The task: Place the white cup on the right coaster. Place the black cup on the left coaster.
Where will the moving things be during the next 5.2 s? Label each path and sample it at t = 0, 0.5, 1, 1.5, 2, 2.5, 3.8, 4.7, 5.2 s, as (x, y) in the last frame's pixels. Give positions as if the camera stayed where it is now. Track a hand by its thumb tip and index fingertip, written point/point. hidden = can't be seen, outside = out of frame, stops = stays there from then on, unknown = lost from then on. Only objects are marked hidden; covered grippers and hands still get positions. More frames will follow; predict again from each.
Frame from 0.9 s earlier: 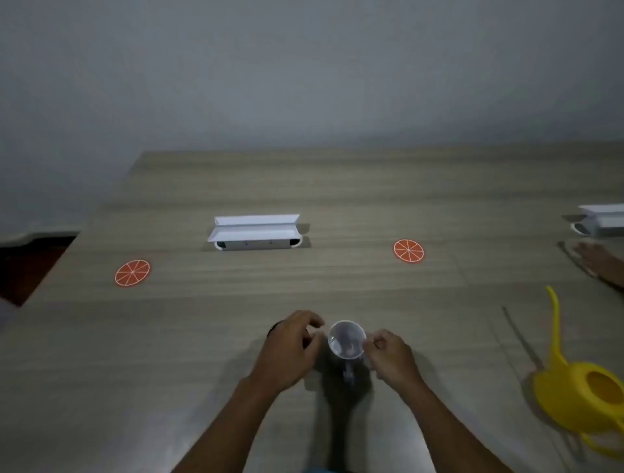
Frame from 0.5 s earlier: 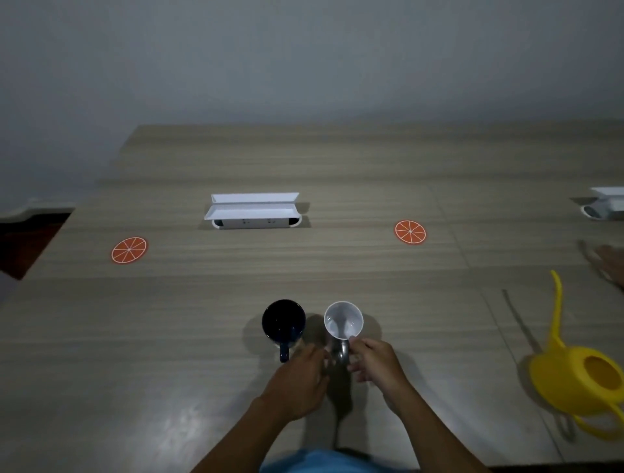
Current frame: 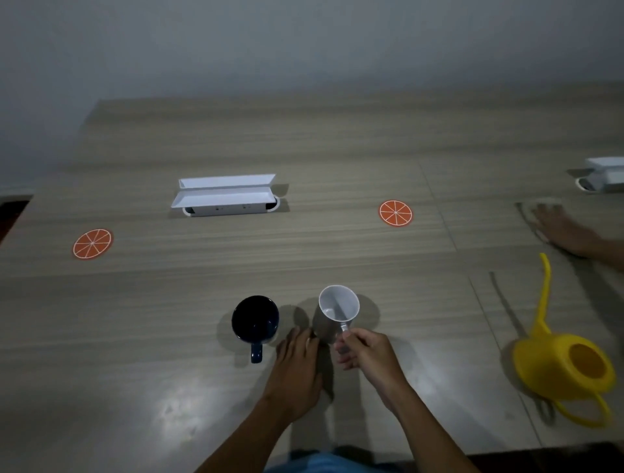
white cup: (337, 310) (389, 261) (407, 208) (406, 202) (405, 204) (404, 204) (404, 204) (404, 204) hidden
black cup: (255, 323) (255, 323) (255, 323) (255, 323) (255, 323) (255, 323) (254, 318) (106, 280) (75, 242)
left hand: (317, 371)/(317, 334) (363, 292)/(344, 261) (363, 291)/(347, 263) (360, 292)/(346, 263) (359, 293)/(346, 263) (357, 291)/(344, 267) (246, 349)/(257, 358) (94, 306)/(94, 314) (66, 267)/(66, 270)
right hand: (346, 334)/(337, 345) (393, 281)/(386, 284) (409, 222)/(402, 222) (409, 213)/(403, 213) (409, 213)/(403, 213) (381, 272)/(387, 262) (313, 354)/(330, 327) (166, 332)/(194, 297) (172, 336)/(196, 299)

